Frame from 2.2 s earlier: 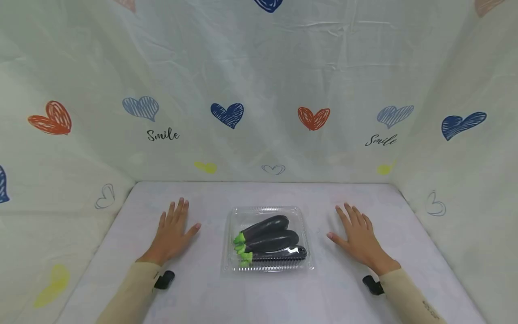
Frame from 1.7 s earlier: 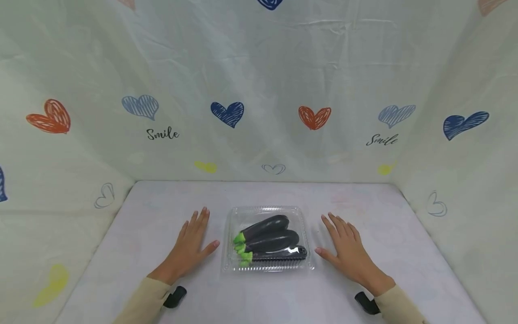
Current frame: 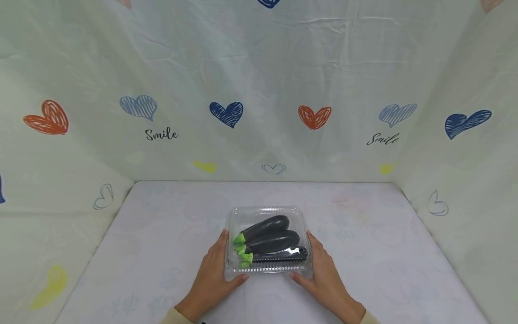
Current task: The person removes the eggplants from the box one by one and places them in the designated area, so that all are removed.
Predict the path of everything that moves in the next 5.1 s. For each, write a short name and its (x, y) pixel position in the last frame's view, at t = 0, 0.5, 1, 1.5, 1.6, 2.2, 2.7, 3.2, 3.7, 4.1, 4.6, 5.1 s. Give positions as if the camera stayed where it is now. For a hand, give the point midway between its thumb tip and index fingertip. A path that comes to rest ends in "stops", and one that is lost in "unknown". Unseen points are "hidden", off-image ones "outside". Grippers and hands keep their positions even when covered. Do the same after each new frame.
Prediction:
left hand: (235, 255) (235, 254) (234, 253) (234, 253) (233, 253) (232, 254) (230, 254) (228, 253) (228, 252) (227, 251) (226, 252) (222, 253)
right hand: (296, 254) (296, 254) (296, 254) (295, 253) (295, 253) (297, 252) (298, 252) (298, 252) (300, 252) (300, 252) (301, 251) (308, 251)

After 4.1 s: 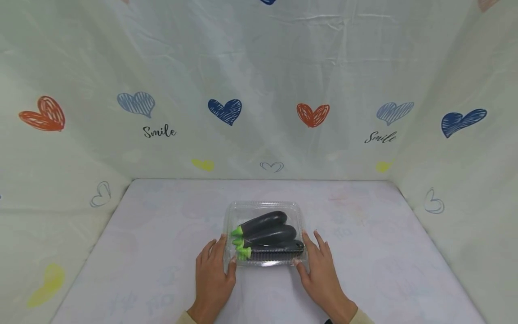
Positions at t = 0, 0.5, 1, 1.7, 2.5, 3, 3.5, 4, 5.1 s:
clear plastic clamshell box: (265, 236) (265, 236) (264, 237) (265, 236) (266, 236) (267, 236) (268, 236) (267, 237) (270, 248)
left hand: (225, 249) (224, 250) (220, 250) (219, 243) (219, 241) (220, 244) (220, 244) (221, 245) (225, 253)
right hand: (298, 250) (299, 249) (306, 248) (308, 237) (308, 219) (307, 207) (306, 201) (302, 198) (299, 198)

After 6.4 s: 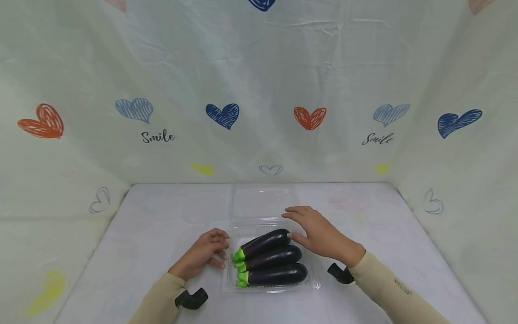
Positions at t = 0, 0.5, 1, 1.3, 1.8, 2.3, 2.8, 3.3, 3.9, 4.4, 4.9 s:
dark purple eggplant with green stem: (264, 243) (264, 243) (258, 245) (261, 245) (263, 242) (279, 228) (306, 211) (327, 203) (332, 206) stops
right hand: (285, 227) (275, 237) (273, 239) (273, 240) (277, 237) (296, 225) (324, 212) (343, 205) stops

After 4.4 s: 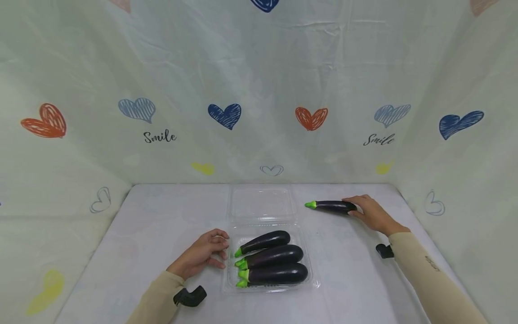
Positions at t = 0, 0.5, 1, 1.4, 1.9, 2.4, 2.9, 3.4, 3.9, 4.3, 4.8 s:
right hand: (347, 209) (346, 209) (347, 210) (345, 212) (322, 222) (301, 236) (282, 250) (277, 257) stops

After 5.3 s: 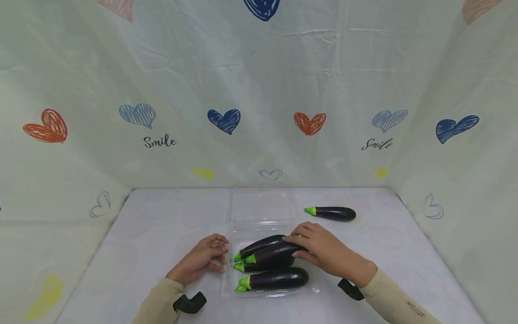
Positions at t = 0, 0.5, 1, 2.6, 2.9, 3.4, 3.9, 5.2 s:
dark purple eggplant with green stem: (277, 252) (299, 237) (318, 229) (339, 230) stops
right hand: (287, 250) (308, 237) (329, 229) (349, 232) (347, 233) (346, 230) (345, 229) (292, 258)

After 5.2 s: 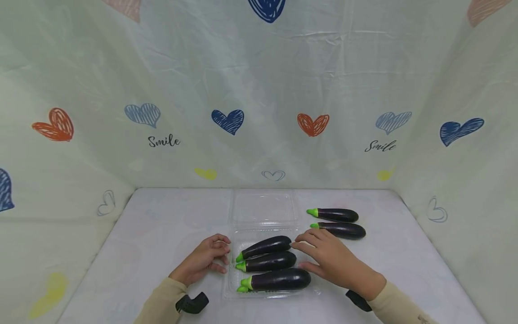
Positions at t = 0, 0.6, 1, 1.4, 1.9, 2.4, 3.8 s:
dark purple eggplant with green stem: (277, 280) (277, 280) (275, 280) (277, 279) (285, 262) (309, 244) (347, 235)
right hand: (294, 259) (282, 277) (281, 282) (282, 280) (295, 264) (318, 246) (358, 241)

